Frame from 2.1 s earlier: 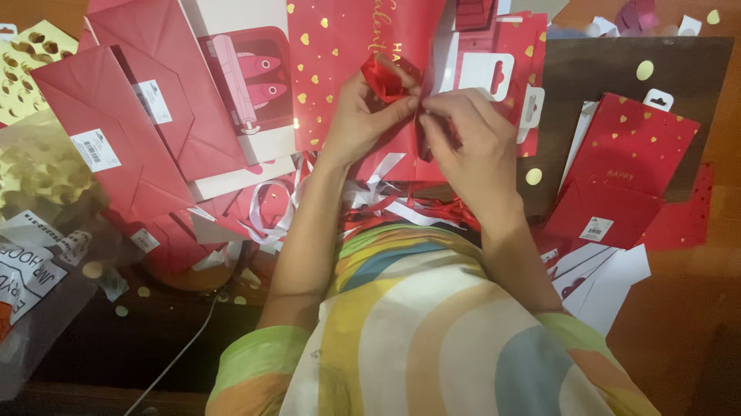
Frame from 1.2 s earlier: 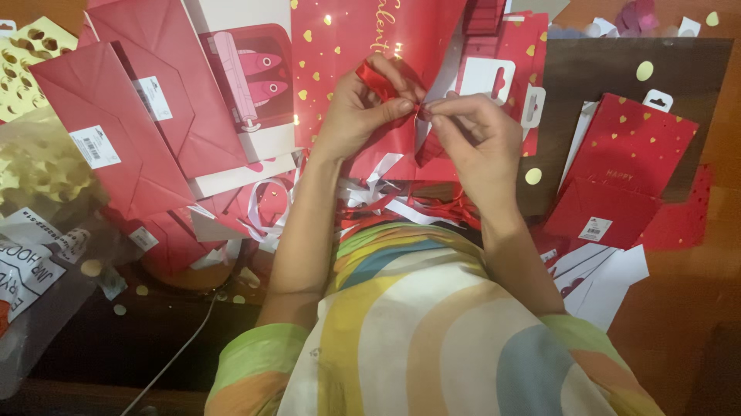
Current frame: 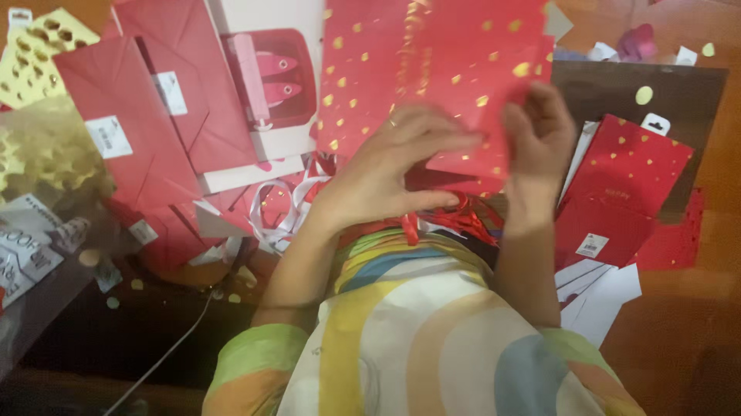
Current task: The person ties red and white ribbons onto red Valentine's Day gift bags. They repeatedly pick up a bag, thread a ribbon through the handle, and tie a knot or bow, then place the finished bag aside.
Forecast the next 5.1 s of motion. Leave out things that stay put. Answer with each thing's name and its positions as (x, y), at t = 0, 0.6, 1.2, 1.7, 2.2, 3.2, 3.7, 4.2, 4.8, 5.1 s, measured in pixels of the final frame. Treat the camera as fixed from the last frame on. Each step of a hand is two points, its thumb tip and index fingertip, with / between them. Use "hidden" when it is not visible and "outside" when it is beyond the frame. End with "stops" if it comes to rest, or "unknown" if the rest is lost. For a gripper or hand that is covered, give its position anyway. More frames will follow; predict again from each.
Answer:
red Valentine's gift bag with gold hearts: (428, 75) (368, 52) (373, 63) (336, 122) (294, 64) (239, 125) stops
red Valentine's gift bag with gold hearts: (457, 183) (457, 183) (457, 183) (457, 183) (457, 183) (457, 183) (471, 98) (461, 94) (467, 95) (463, 87)
red satin ribbon handle: (410, 225) (383, 240) (383, 240) hidden hidden hidden hidden hidden hidden hidden
red satin ribbon handle: hidden hidden hidden hidden hidden (523, 123) (523, 113) (498, 85) (489, 64) (489, 64)
left hand: (449, 205)/(471, 143) (404, 152)/(411, 123) (426, 144)/(427, 124) (448, 208)/(476, 181) (317, 302)/(376, 342) (498, 125)/(503, 110) (516, 122)/(506, 118) (450, 92)/(456, 88) (453, 77)/(455, 45) (507, 144)/(521, 106)
right hand: (504, 110)/(521, 82) (441, 172)/(485, 89) (463, 142)/(468, 96) (451, 135)/(475, 110) (413, 70)/(408, 49) (556, 109)/(558, 92) (537, 112)/(544, 98) (478, 121)/(497, 99) (472, 131)/(499, 96) (528, 127)/(548, 96)

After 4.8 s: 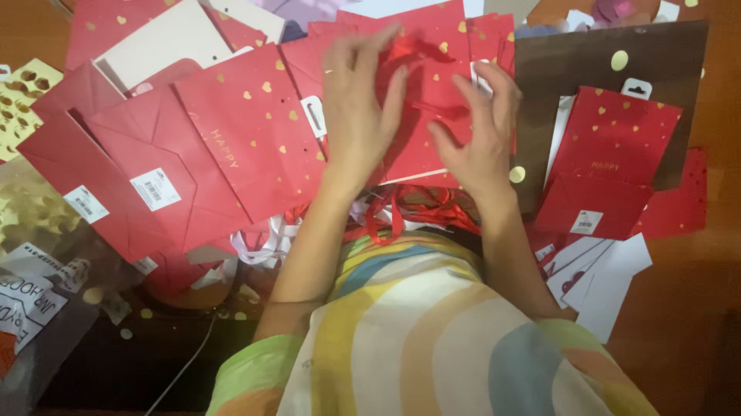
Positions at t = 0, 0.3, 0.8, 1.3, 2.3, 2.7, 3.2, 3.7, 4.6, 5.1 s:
red Valentine's gift bag with gold hearts: (399, 98) (383, 95) (377, 99) (363, 98) (370, 102) (372, 103) (350, 110) stops
red satin ribbon handle: (415, 52) (415, 52) (407, 75) (401, 74) (410, 80) (428, 106) (415, 124) (404, 139) (406, 130) (405, 125)
left hand: (403, 73)/(397, 41) (472, 131)/(478, 91) (438, 114)/(433, 107) (433, 118)/(427, 109) (432, 120)/(446, 94) (429, 108)/(443, 80) (417, 82)/(418, 54) (413, 78)/(411, 67) (407, 86)/(408, 70) (415, 88)/(416, 68)
right hand: (439, 122)/(457, 83) (495, 110)/(508, 76) (495, 110)/(495, 96) (446, 130)/(450, 103) (463, 124)/(469, 121) (486, 108)/(484, 95) (434, 120)/(428, 105) (427, 70)/(427, 58) (434, 77)/(434, 71) (456, 69)/(448, 56)

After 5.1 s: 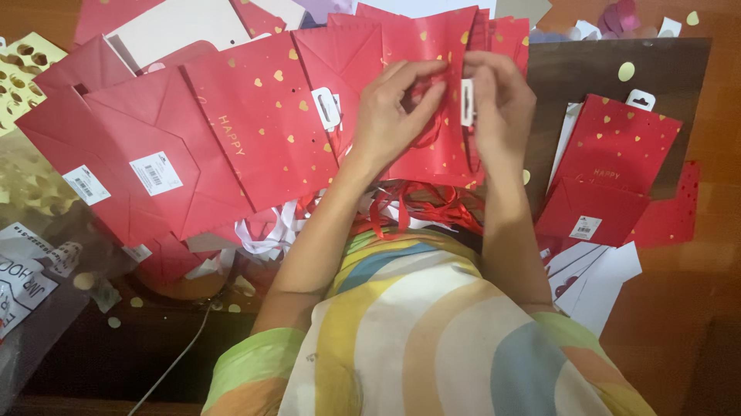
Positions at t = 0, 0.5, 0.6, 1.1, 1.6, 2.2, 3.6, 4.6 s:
red Valentine's gift bag with gold hearts: (382, 98) (472, 82) (485, 81) (485, 74) (389, 95) (393, 101) (364, 94) (357, 94)
red satin ribbon handle: (426, 121) (437, 153) (434, 153) (398, 241) (407, 229) (407, 229) hidden hidden
red satin ribbon handle: hidden hidden hidden hidden (466, 115) (473, 96) (388, 51) (383, 52)
left hand: (436, 86)/(439, 66) (342, 58)/(368, 63) (323, 66)/(350, 69) (371, 296)/(421, 201) (402, 179)/(401, 167) (469, 113)/(459, 114) (434, 112)/(422, 109) (430, 113)/(427, 105)
right hand: (477, 71)/(471, 57) (571, 90)/(575, 80) (597, 97)/(599, 82) (591, 112)/(597, 113) (483, 133)/(474, 117) (486, 101)/(492, 80) (453, 120)/(458, 97) (450, 116)/(454, 111)

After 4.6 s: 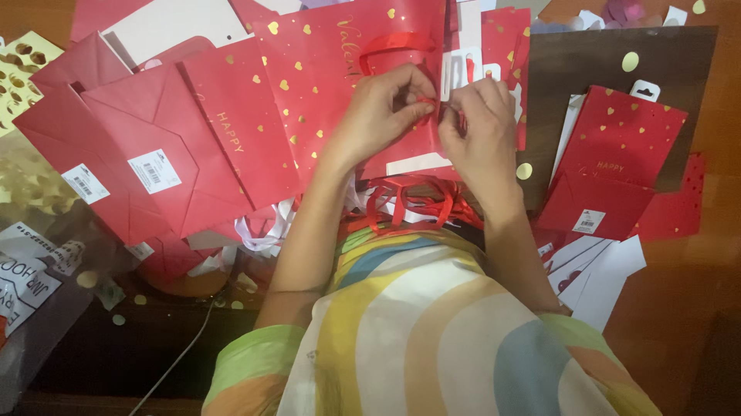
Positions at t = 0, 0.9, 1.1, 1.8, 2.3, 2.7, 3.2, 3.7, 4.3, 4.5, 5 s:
red Valentine's gift bag with gold hearts: (353, 90) (361, 86) (367, 91) (347, 91) (347, 91) (347, 92) (350, 91) (362, 85) (299, 72) (199, 91) (210, 111)
red satin ribbon handle: (380, 46) (391, 42) (401, 39) (391, 129) (391, 129) (390, 127) (392, 130) (410, 181) hidden hidden hidden
left hand: (428, 108)/(425, 100) (420, 109)/(442, 84) (395, 81)/(407, 77) (406, 62)/(403, 56) (404, 62)/(401, 56) (403, 63)/(400, 55) (401, 67)/(408, 50) (441, 191)/(453, 170) (415, 315)/(441, 295) (418, 302)/(446, 280) (459, 113)/(441, 99)
right hand: (448, 111)/(453, 106) (467, 103)/(468, 99) (475, 96)/(476, 80) (445, 102)/(431, 79) (421, 60)/(423, 48) (423, 65)/(419, 54) (434, 62)/(433, 55) (465, 70)/(468, 49) (449, 45)/(442, 7) (364, 31)/outside (518, 72)/(514, 62)

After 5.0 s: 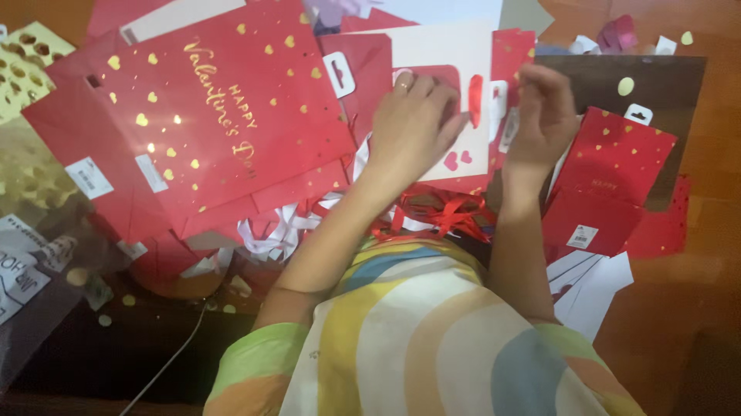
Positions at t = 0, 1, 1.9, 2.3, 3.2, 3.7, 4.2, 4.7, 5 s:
red satin ribbon handle: (475, 101) (482, 85) (461, 77) (459, 77) (458, 79) (461, 82) (467, 107) (445, 124) (442, 123)
left hand: (470, 118)/(453, 103) (464, 103)/(462, 100) (469, 111)/(461, 107) (460, 122)/(451, 121) (457, 116)/(452, 116) (453, 112)/(447, 110) (456, 107)/(447, 106) (445, 78)/(443, 77) (437, 81)/(435, 77)
right hand: (527, 81)/(524, 72) (467, 120)/(481, 85) (485, 123)/(490, 100) (475, 121)/(481, 108) (484, 122)/(483, 113) (482, 119)/(481, 109) (499, 105)/(498, 85) (468, 113)/(467, 95) (459, 76)/(459, 48)

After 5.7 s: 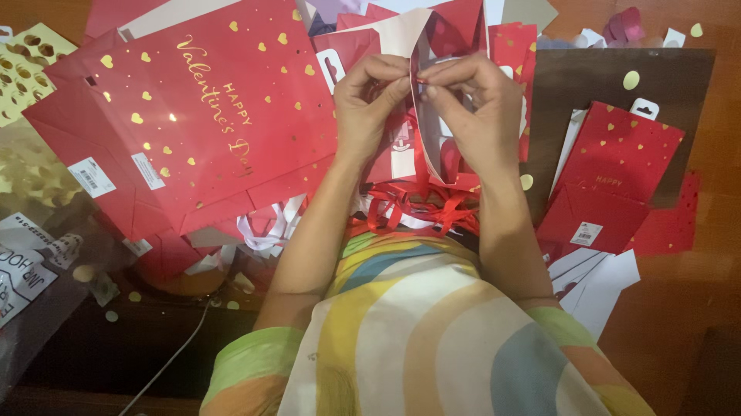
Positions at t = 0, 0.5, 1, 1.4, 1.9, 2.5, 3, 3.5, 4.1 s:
white gift bag with pink sardine tin print: (399, 102) (401, 101) (399, 98) (402, 98) (404, 97) (485, 81) (437, 60) stops
red satin ribbon handle: (417, 139) (418, 138) (414, 139) (419, 144) (423, 143) (461, 222) hidden hidden hidden
left hand: (409, 83)/(400, 78) (410, 84)/(401, 81) (411, 80)/(404, 79) (411, 79)/(409, 66) (420, 83)/(423, 64) (453, 222)/(466, 209) (448, 202)/(449, 193) (484, 112)/(468, 110) (458, 129)/(455, 128)
right hand: (429, 87)/(437, 79) (433, 86)/(439, 76) (432, 78)/(437, 67) (435, 77)/(437, 66) (440, 73)/(441, 62) (586, 65)/(577, 78) (501, 141)/(492, 135) (513, 122)/(508, 113) (485, 118)/(509, 66)

